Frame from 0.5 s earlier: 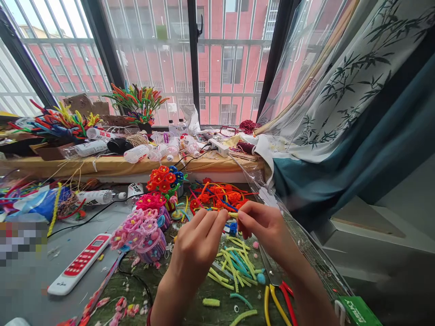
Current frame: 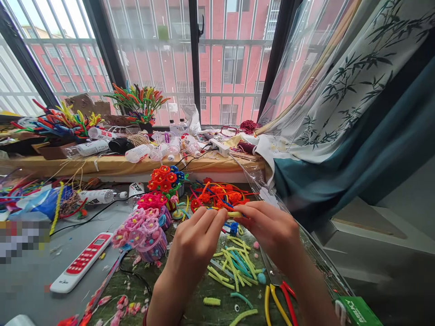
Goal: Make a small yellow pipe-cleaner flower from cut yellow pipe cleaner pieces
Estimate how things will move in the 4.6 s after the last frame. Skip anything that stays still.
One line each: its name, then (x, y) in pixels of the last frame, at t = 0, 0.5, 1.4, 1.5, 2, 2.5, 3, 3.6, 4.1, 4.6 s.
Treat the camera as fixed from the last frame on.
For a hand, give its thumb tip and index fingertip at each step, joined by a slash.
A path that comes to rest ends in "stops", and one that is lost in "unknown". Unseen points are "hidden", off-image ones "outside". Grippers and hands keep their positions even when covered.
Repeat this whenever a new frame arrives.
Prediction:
yellow pipe-cleaner bundle: (233, 215) (230, 216) (228, 218) (229, 217) (228, 224) (224, 257) (228, 257) (223, 256) (228, 254) (233, 243)
short yellow pipe-cleaner piece: (211, 302) (211, 302) (211, 302) (211, 302) (217, 307) (221, 265) (225, 261) hidden hidden hidden
left hand: (221, 221)/(227, 215) (223, 220)/(227, 216) (226, 221)/(227, 214) (221, 225)/(221, 217) (209, 301)/(214, 305) (218, 258)/(218, 259) (224, 262)/(226, 257) (224, 260)/(224, 260) (225, 253)/(223, 260) (214, 271)/(219, 274)
right hand: (239, 219)/(231, 214) (238, 221)/(230, 221) (230, 219)/(234, 235) (232, 219)/(236, 233) (227, 228)/(228, 238) (223, 254)/(221, 257) (224, 258)/(221, 263) (227, 257)/(224, 256) (225, 262)/(225, 253) (235, 248)/(236, 245)

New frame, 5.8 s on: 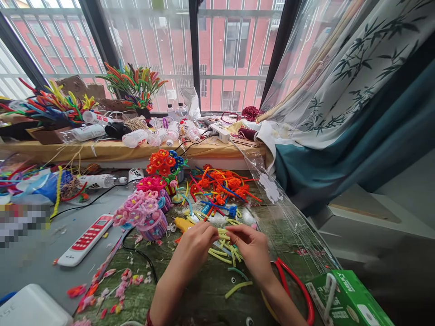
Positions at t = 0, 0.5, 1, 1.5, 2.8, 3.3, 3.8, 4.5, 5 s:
yellow pipe-cleaner bundle: (223, 233) (224, 234) (224, 234) (233, 222) (228, 225) (229, 225) (227, 226) stops
left hand: (217, 236)/(217, 243) (218, 235)/(218, 240) (217, 236)/(219, 246) (217, 256)/(222, 261) (220, 232)/(221, 237) (222, 231)/(224, 233) stops
right hand: (226, 233)/(224, 231) (227, 232)/(224, 231) (224, 237)/(222, 232) (236, 225)/(236, 222) (230, 234)/(231, 230) (233, 234)/(231, 231) (233, 236)/(230, 233) (231, 231)/(230, 227) (229, 232)/(227, 233)

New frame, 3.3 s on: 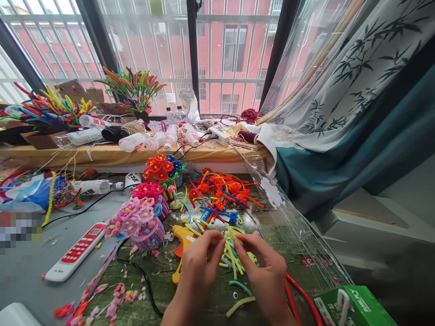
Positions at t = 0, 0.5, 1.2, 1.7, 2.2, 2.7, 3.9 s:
yellow pipe-cleaner bundle: (230, 235) (228, 237) (231, 236) (229, 239) (229, 241) (232, 246) (229, 242)
left hand: (223, 242)/(225, 244) (221, 242)/(224, 246) (223, 245)/(226, 249) (222, 244)/(226, 248) (224, 247)/(227, 256) (224, 248)/(227, 254) (223, 245)/(227, 249)

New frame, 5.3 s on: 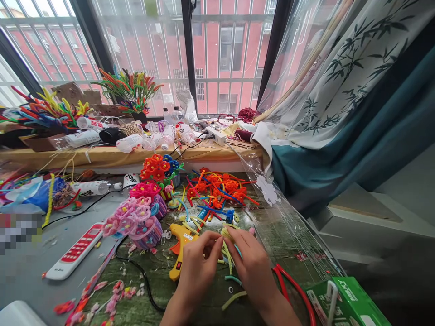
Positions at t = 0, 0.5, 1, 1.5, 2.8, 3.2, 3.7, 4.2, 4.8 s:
left hand: (224, 240)/(225, 246) (225, 243)/(227, 247) (225, 245)/(231, 239) (223, 245)/(225, 251) (224, 248)/(228, 258) (224, 248)/(228, 257) (226, 238)/(231, 233) (211, 206)/(216, 203) (215, 200)/(217, 199)
right hand: (228, 243)/(223, 232) (231, 236)/(228, 244) (231, 237)/(228, 244) (228, 236)/(225, 237) (233, 242)/(227, 240) (233, 242)/(226, 242) (229, 237)/(223, 238) (218, 207)/(212, 206) (224, 200)/(213, 195)

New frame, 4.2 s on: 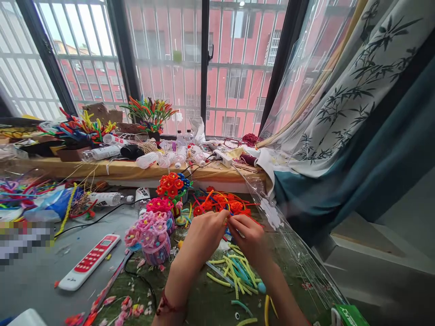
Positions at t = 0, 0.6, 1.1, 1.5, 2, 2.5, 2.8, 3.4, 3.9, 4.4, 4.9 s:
yellow pipe-cleaner bundle: hidden hidden hidden (232, 213) (235, 217) (241, 216) (243, 216) (240, 215) (246, 209) (244, 207) (248, 213)
left hand: (223, 223)/(227, 221) (227, 218)/(229, 217) (230, 213)/(227, 220) (228, 215)/(228, 219) (231, 217)/(233, 225) (241, 217)/(240, 225) (242, 218)/(240, 222) (239, 215)/(238, 224) (236, 212)/(237, 218) (235, 217)/(240, 223) (244, 213)/(243, 223)
right hand: (230, 225)/(224, 223) (236, 218)/(226, 213) (237, 219)/(228, 213) (235, 216)/(231, 218) (235, 216)/(234, 224) (243, 213)/(243, 222) (244, 212)/(247, 227) (240, 213)/(240, 224) (241, 207)/(238, 211) (240, 208)/(241, 217) (245, 213)/(246, 219)

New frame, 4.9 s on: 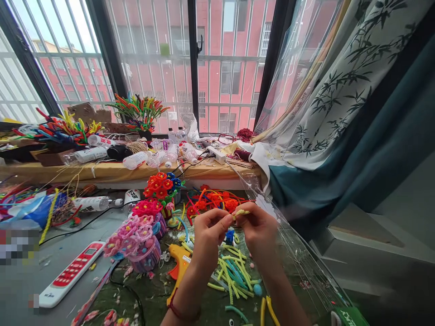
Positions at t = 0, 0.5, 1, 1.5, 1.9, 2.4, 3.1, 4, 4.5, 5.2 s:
yellow pipe-cleaner bundle: (239, 214) (237, 205) (236, 208) (236, 210) (234, 209) (227, 210) (218, 211) (213, 204) (215, 209) (213, 201)
left hand: (234, 215)/(234, 225) (227, 217)/(232, 216) (225, 213)/(228, 224) (229, 211)/(228, 224) (228, 212)/(227, 223) (225, 213)/(221, 222) (217, 213)/(217, 214) (214, 215)/(210, 222) (214, 211)/(212, 216) (212, 208)/(213, 205)
right hand: (236, 215)/(236, 221) (232, 204)/(232, 219) (224, 211)/(229, 218) (230, 213)/(229, 218) (226, 210)/(228, 217) (219, 211)/(219, 215) (216, 216)/(216, 222) (211, 207)/(212, 216) (211, 210)/(213, 221) (212, 205)/(209, 207)

